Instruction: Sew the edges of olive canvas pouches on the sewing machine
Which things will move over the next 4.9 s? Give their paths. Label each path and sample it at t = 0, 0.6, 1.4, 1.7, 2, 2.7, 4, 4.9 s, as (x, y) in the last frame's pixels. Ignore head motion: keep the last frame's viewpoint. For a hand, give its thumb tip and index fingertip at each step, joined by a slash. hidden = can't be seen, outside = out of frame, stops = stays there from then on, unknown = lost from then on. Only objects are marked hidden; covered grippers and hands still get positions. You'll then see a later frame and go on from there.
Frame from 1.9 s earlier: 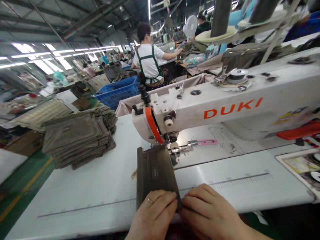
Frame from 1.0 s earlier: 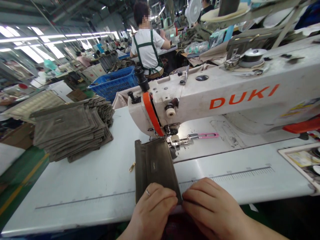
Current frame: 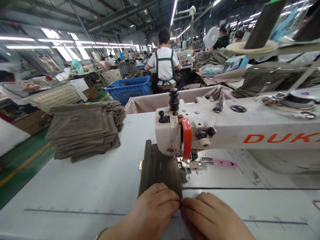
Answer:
olive canvas pouch: (160, 173) (160, 156) (156, 146) (154, 147) (151, 184) (152, 184) (152, 159) (151, 156)
left hand: (177, 208)/(185, 212) (172, 177)/(180, 179) (170, 161)/(174, 163) (169, 162)/(174, 161) (183, 208)/(178, 184) (179, 203)/(184, 189) (174, 176)/(179, 169) (173, 171)/(178, 173)
right hand: (191, 216)/(180, 213) (188, 190)/(178, 184) (186, 177)/(177, 173) (186, 178)/(177, 175) (191, 183)/(178, 178) (191, 185)/(178, 182) (191, 179)/(182, 176) (186, 175)/(180, 175)

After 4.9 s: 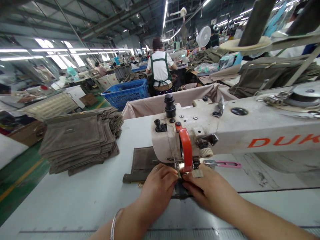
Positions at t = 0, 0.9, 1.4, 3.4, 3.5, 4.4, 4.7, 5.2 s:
olive canvas pouch: (70, 134) (70, 134) (70, 134) (70, 134) (70, 134) (42, 137) (134, 225) outside
left hand: (175, 177)/(180, 180) (174, 169)/(178, 172) (174, 169)/(177, 170) outside (10, 228)/(26, 205) (90, 172)/(85, 173) (146, 206)/(143, 190) (149, 227)/(152, 215)
right hand: (189, 182)/(182, 181) (186, 172)/(180, 170) (186, 170)/(181, 171) unknown

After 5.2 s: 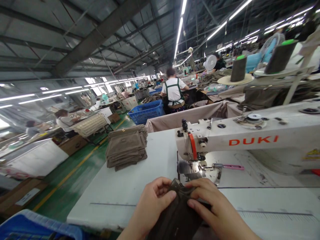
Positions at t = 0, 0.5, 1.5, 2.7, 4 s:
olive canvas pouch: (178, 215) (186, 224) (174, 175) (174, 177) (174, 172)
left hand: (176, 194)/(177, 190) (180, 202)/(178, 196) (186, 161)/(187, 160) (189, 175)/(194, 171) (193, 184)/(201, 181)
right hand: (190, 201)/(191, 205) (201, 212)/(206, 217) (200, 182)/(197, 185) (199, 190)/(192, 187) (205, 197)/(198, 196)

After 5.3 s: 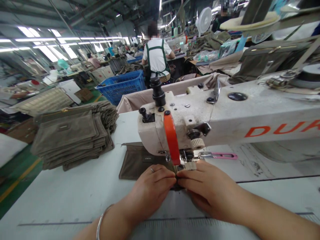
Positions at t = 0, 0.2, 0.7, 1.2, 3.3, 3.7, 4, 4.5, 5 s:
olive canvas pouch: (147, 164) (147, 159) (146, 148) (145, 148) (169, 197) (166, 195) (158, 209) (157, 205) (160, 200)
left hand: (172, 184)/(180, 183) (173, 180)/(179, 180) (169, 162)/(173, 163) (167, 159)/(170, 160) (143, 196)/(155, 185) (142, 193)/(149, 174) (136, 216)/(133, 192) (141, 223)/(149, 206) outside/(185, 235)
right hand: (190, 190)/(178, 187) (189, 189)/(176, 184) (187, 177)/(175, 168) (186, 177)/(175, 167) (177, 166)/(169, 170) (183, 168)/(174, 174) (184, 239)/outside outside/(172, 234) outside

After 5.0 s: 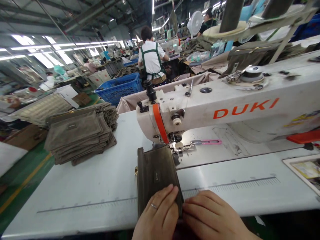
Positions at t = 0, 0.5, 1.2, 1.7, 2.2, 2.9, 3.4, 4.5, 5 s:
olive canvas pouch: (158, 181) (159, 183) (159, 182) (158, 181) (155, 170) (153, 150) (149, 139) (150, 172) (149, 173)
left hand: (172, 209)/(180, 206) (176, 214)/(185, 208) (175, 216)/(183, 216) (178, 212)/(183, 214) (172, 197)/(177, 198) (167, 165)/(173, 165) (165, 150)/(169, 150) (169, 166)/(172, 159) (171, 188)/(176, 174)
right hand: (188, 221)/(184, 220) (192, 223)/(185, 223) (196, 227)/(186, 226) (191, 223)/(185, 217) (184, 202)/(178, 201) (180, 175)/(172, 172) (178, 163)/(172, 157) (180, 163)/(172, 162) (181, 167)/(174, 168)

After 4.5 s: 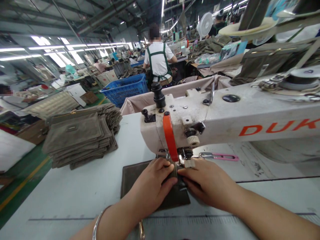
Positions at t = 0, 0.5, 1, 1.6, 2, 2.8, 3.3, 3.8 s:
olive canvas pouch: (153, 187) (150, 188) (150, 179) (148, 155) (147, 152) (147, 159) (147, 156) (148, 155)
left hand: (174, 182)/(177, 173) (175, 209)/(182, 192) (175, 196)/(182, 183) (171, 174)/(175, 166) (167, 171)/(171, 166) (173, 169)/(177, 171) (173, 163)/(175, 165) (172, 162)/(176, 164)
right hand: (187, 179)/(178, 175) (188, 184)/(179, 184) (189, 179)/(176, 176) (191, 176)/(181, 172) (188, 164)/(189, 167) (184, 171)/(174, 169) (183, 165)/(179, 166) (183, 165)/(178, 165)

